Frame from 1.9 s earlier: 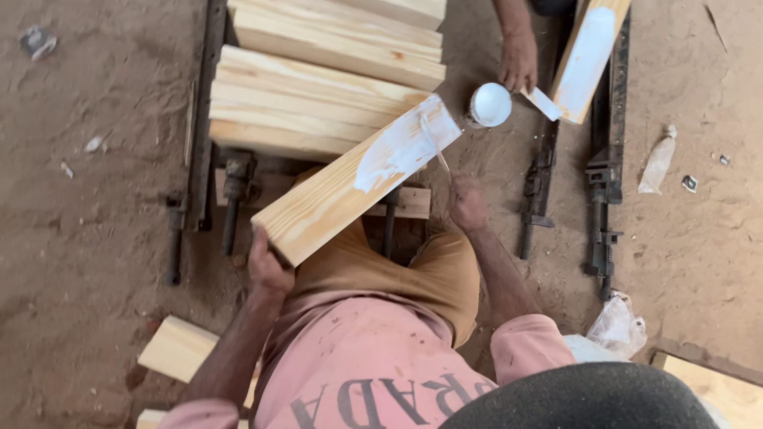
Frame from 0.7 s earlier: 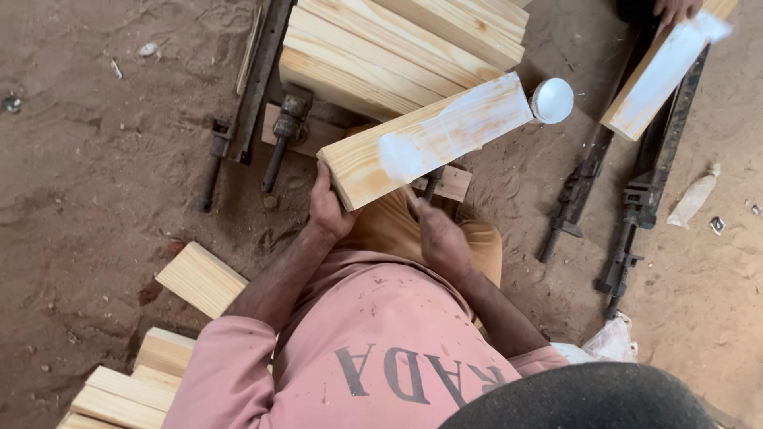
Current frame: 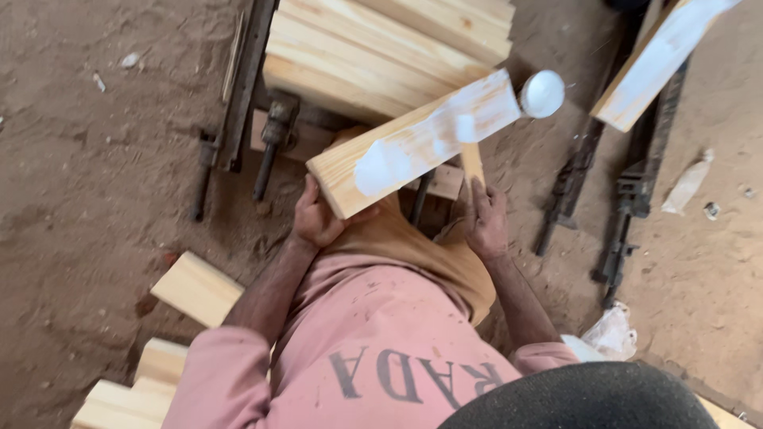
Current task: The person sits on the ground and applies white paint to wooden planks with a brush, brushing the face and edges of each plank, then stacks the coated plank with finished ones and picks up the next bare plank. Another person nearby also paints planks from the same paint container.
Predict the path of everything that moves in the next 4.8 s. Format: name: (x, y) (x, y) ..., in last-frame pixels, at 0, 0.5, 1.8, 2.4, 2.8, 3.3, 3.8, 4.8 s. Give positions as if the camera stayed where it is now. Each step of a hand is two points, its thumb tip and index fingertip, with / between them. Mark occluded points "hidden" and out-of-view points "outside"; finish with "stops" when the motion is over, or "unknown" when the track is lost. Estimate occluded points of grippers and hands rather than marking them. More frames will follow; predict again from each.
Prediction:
flat wooden spreader stick with white tip: (471, 155) (353, 225) (485, 157) (404, 173) (383, 181) (397, 149) (353, 187) (416, 136)
left hand: (305, 173)/(348, 160) (311, 172)/(350, 162) (302, 161)/(344, 149) (311, 173)/(347, 165) (314, 172)/(350, 162) (321, 165)/(350, 152) (320, 165)/(351, 151) (319, 172)/(343, 157)
right hand: (467, 203)/(473, 180) (396, 256)/(385, 231) (479, 197)/(484, 175) (433, 214)/(429, 194) (411, 220)/(400, 198) (408, 196)/(405, 170) (387, 223)/(377, 197) (436, 181)/(427, 157)

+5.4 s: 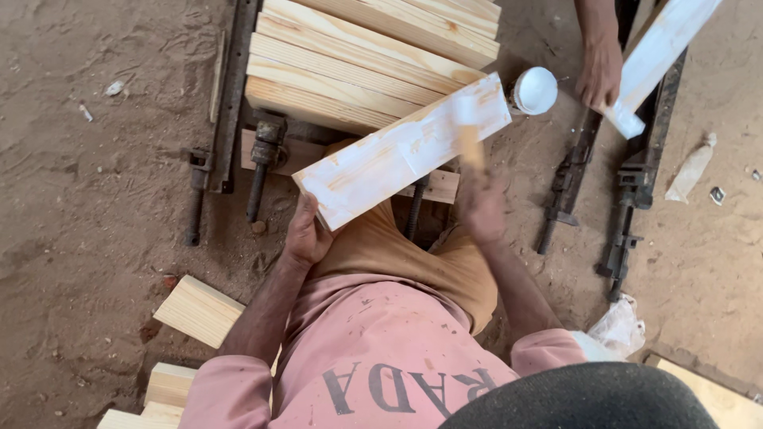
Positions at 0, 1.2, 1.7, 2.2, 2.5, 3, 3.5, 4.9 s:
white-coated wooden plank: (403, 151) (372, 161) (380, 148) (385, 143) stops
flat wooden spreader stick with white tip: (471, 137) (533, 127) (504, 153) (477, 135) (483, 128) (459, 106) (520, 106) (431, 190)
left hand: (308, 194)/(325, 177) (265, 201)/(288, 189) (275, 188)/(298, 176) (278, 181)/(302, 170) (278, 182)/(303, 170) (281, 185)/(305, 173) (283, 186)/(307, 174) (278, 183)/(304, 172)
right hand: (464, 178)/(470, 163) (538, 140)/(532, 135) (513, 176)/(506, 171) (477, 177)/(480, 159) (478, 176)/(481, 163) (462, 152)/(463, 128) (509, 146)/(512, 133) (435, 240)/(439, 206)

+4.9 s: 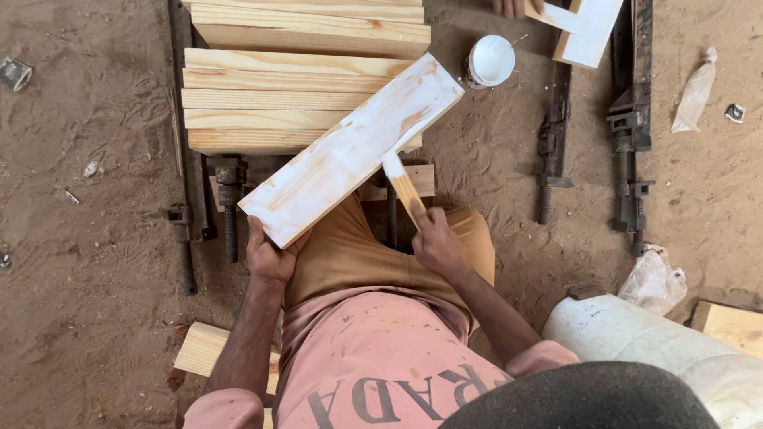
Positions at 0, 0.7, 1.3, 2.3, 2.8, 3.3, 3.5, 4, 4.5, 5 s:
flat wooden spreader stick with white tip: (404, 187) (405, 169) (367, 193) (399, 119) (355, 158) (297, 220) (314, 206) (326, 233) (466, 94) (459, 100)
left hand: (248, 218)/(275, 201) (250, 218)/(280, 199) (249, 219)/(282, 197) (264, 215)/(294, 194) (275, 209)/(295, 190) (281, 210)/(296, 190) (282, 210)/(296, 190) (276, 210)/(294, 191) (254, 217)/(282, 195) (252, 220)/(276, 201)
right hand: (421, 235)/(415, 201) (434, 205)/(429, 189) (400, 220)/(390, 205) (422, 154)/(419, 130) (385, 191)/(383, 184) (343, 247)/(322, 228) (352, 230)/(330, 210) (369, 253)/(347, 243) (471, 139)/(470, 119) (462, 144)/(466, 121)

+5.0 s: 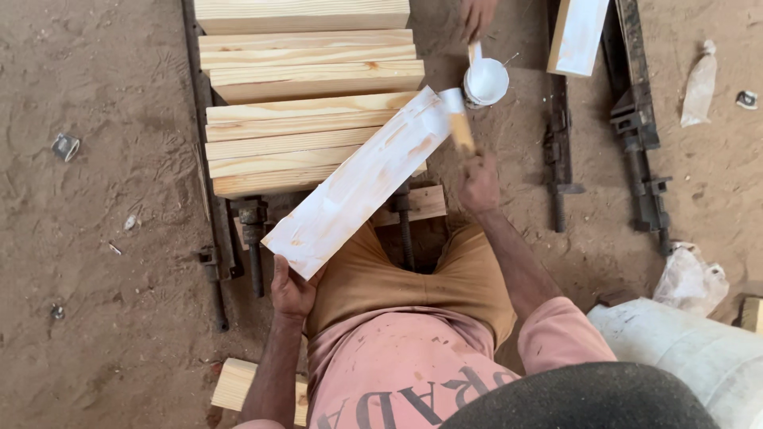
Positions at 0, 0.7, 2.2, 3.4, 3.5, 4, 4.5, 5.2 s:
white-coated wooden plank: (358, 182) (364, 180) (368, 176) (359, 179) (359, 178) (356, 191) (370, 225) (354, 173)
flat wooden spreader stick with white tip: (459, 123) (478, 120) (461, 170) (463, 94) (469, 96) (502, 138) (511, 174) (517, 120)
left hand: (276, 256)/(296, 236) (276, 258)/(296, 237) (282, 249)/(302, 230) (260, 235)/(276, 220) (259, 238)/(271, 220) (222, 231)/(236, 212) (225, 258)/(237, 229) (183, 178)/(234, 177)
right hand: (468, 163)/(468, 142) (487, 167)/(488, 147) (477, 199)/(480, 182) (461, 107)/(451, 113) (465, 108)/(455, 113) (499, 158)/(479, 160) (514, 195)/(497, 194) (510, 148)/(493, 139)

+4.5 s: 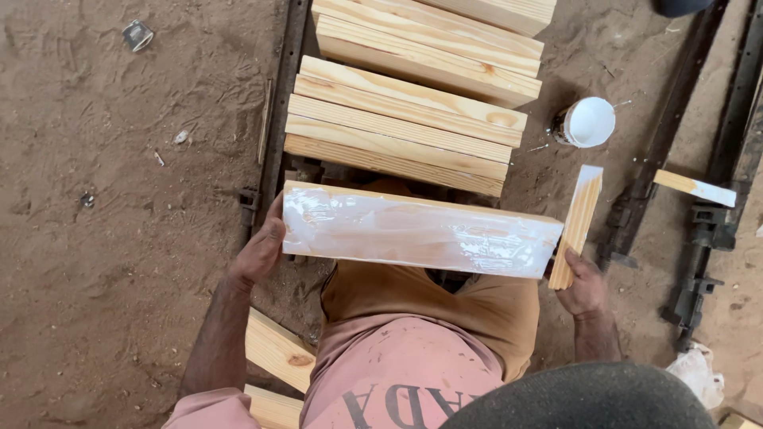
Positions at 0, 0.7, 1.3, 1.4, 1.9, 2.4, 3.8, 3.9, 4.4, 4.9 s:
white-coated wooden plank: (421, 230) (431, 180) (424, 69) (421, 72) (418, 76) (416, 77) (408, 90) (410, 89) stops
flat wooden spreader stick with white tip: (576, 226) (620, 186) (616, 83) (608, 87) (603, 89) (598, 89) (547, 157) (544, 176) (523, 176) (523, 176)
left hand: (277, 223)/(291, 190) (264, 130)/(307, 138) (285, 19)/(301, 14) (286, 22)/(302, 18) (290, 27)/(304, 26) (291, 25)/(305, 27) (309, 42)/(307, 43) (311, 39)/(308, 44) (313, 45)/(302, 55) (312, 50)/(301, 53)
right hand: (570, 250)/(551, 240) (599, 211)/(583, 193) (581, 105)/(581, 93) (576, 106)/(575, 93) (569, 114)/(567, 103) (565, 109)/(563, 102) (533, 179)/(530, 177) (537, 196)/(532, 193) (517, 199)/(511, 197) (517, 200)/(515, 196)

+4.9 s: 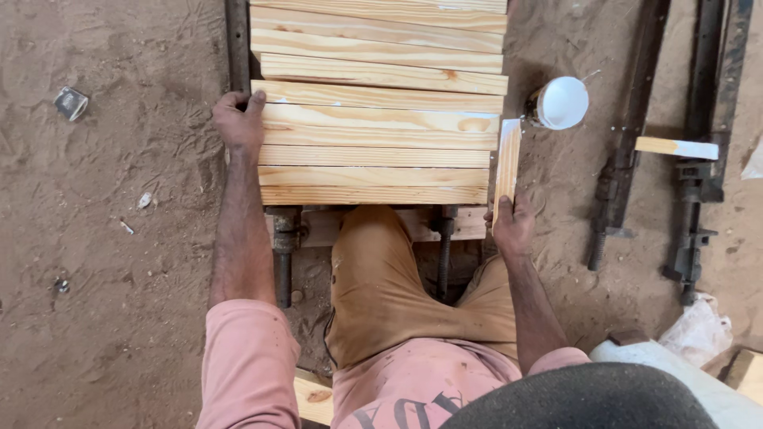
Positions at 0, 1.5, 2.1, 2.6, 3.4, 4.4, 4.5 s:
flat wooden spreader stick with white tip: (507, 170) (518, 91) (515, 92) (511, 97) (494, 150) (456, 140) (465, 136)
left hand: (263, 83)/(252, 89) (409, 131)/(395, 106) (413, 134)/(394, 102) (417, 130)/(396, 103) (417, 127)/(397, 100) (419, 121)/(404, 96) (418, 121)/(403, 96)
right hand: (505, 196)/(501, 191) (497, 124)/(499, 109) (498, 128)/(503, 114) (491, 126)/(495, 116) (480, 190)/(495, 175) (474, 194)/(468, 159) (500, 182)/(487, 153)

